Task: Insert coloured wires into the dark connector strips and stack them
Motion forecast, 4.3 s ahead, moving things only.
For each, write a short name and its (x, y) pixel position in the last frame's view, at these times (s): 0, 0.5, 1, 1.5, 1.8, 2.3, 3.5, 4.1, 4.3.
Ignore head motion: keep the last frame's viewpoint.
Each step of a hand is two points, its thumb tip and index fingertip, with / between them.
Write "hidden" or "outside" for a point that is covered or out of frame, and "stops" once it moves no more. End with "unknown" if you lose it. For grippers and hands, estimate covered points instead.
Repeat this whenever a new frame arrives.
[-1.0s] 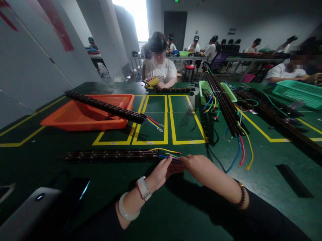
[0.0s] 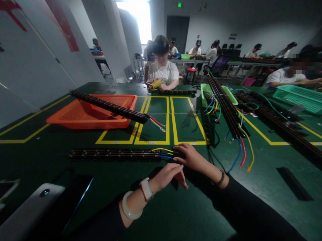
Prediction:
left hand: (184, 164)/(186, 179) (183, 164)/(185, 178) (172, 153)/(179, 157) (172, 155)/(174, 158) (172, 154)/(178, 156) (172, 155)/(177, 155) (171, 153)/(177, 153) (172, 153)/(174, 155) (172, 153)/(177, 154)
right hand: (175, 159)/(173, 149) (174, 160)/(175, 161) (177, 159)/(172, 153) (175, 164)/(172, 159) (179, 161)/(181, 159) (181, 164)/(180, 162) (180, 161)/(175, 156) (178, 164)/(174, 160) (180, 164)/(177, 164)

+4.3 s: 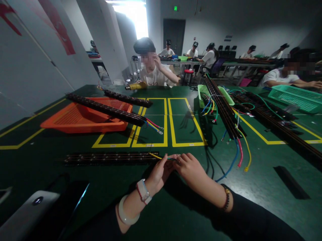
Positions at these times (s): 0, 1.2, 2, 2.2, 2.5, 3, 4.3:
right hand: (178, 166)/(175, 166) (178, 165)/(175, 163) (178, 154)/(177, 152) (179, 153)/(178, 154) (178, 156)/(181, 157) (182, 167)/(182, 163) (178, 167)/(179, 161)

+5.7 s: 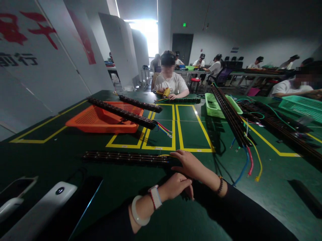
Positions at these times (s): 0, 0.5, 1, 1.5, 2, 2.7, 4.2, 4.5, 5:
dark connector strip with coloured wires: (129, 159) (128, 157) (155, 162) (220, 101) (234, 106) (219, 96) stops
dark connector strip with coloured wires: (140, 104) (140, 104) (140, 104) (140, 104) (140, 104) (140, 104) (138, 104) (142, 102) (162, 100)
right hand: (173, 169)/(170, 155) (162, 168)/(164, 158) (202, 160)/(196, 149) (269, 135)/(287, 119) (248, 110)/(255, 105) (220, 111)/(218, 108) (148, 110)/(150, 107) (151, 109)/(153, 108) (172, 113)/(172, 113)

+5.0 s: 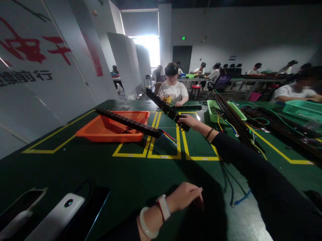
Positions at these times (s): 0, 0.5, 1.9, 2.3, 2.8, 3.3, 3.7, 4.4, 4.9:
dark connector strip with coloured wires: (167, 109) (191, 118) (145, 118) (161, 128) (137, 162) (135, 172) (136, 178) (134, 184) (131, 183)
left hand: (203, 188)/(204, 206) (183, 165)/(188, 156) (153, 133)/(148, 124) (158, 144)/(154, 132) (138, 169)/(143, 156) (139, 179)/(145, 164) (177, 204)/(184, 196) (206, 202)/(208, 227) (205, 201)/(208, 229)
right hand: (178, 122)/(178, 122) (211, 164)/(201, 155) (197, 174)/(192, 162) (206, 168)/(196, 160) (213, 159)/(198, 157) (201, 170)/(193, 170) (198, 179)/(189, 178) (189, 184)/(185, 175) (185, 193)/(181, 188)

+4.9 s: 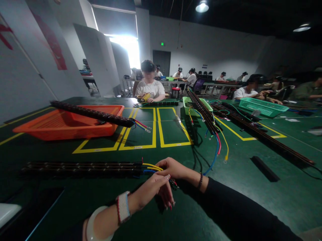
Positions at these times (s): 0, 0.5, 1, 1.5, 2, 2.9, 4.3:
dark connector strip with coloured wires: (87, 169) (86, 171) (89, 174) (89, 174) (89, 176) (93, 175) (93, 171)
left hand: (171, 175)/(173, 200) (170, 175)/(173, 197) (169, 173)/(174, 194) (168, 172)/(180, 189) (159, 167)/(164, 169) (159, 168)/(161, 171) (159, 166)/(166, 171)
right hand: (155, 175)/(152, 174) (156, 174)/(153, 175) (157, 175)/(155, 177) (159, 170)/(158, 172) (160, 172)/(159, 171) (162, 174)/(162, 171) (166, 157)/(170, 158)

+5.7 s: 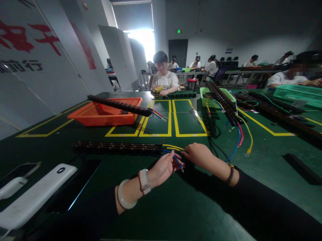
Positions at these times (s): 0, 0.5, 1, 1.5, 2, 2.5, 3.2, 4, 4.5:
left hand: (174, 151)/(179, 157) (176, 152)/(178, 157) (182, 159)/(186, 165) (184, 159)/(186, 168) (182, 157)/(188, 164) (175, 149)/(178, 153) (176, 152)/(177, 155) (174, 149)/(179, 156) (175, 150)/(181, 155)
right hand: (183, 153)/(189, 154) (181, 167)/(176, 157) (187, 155)/(185, 156) (178, 148)/(179, 143) (176, 154)/(181, 156) (177, 156)/(176, 154) (177, 163)/(178, 159) (179, 160)/(183, 162) (182, 146)/(182, 146)

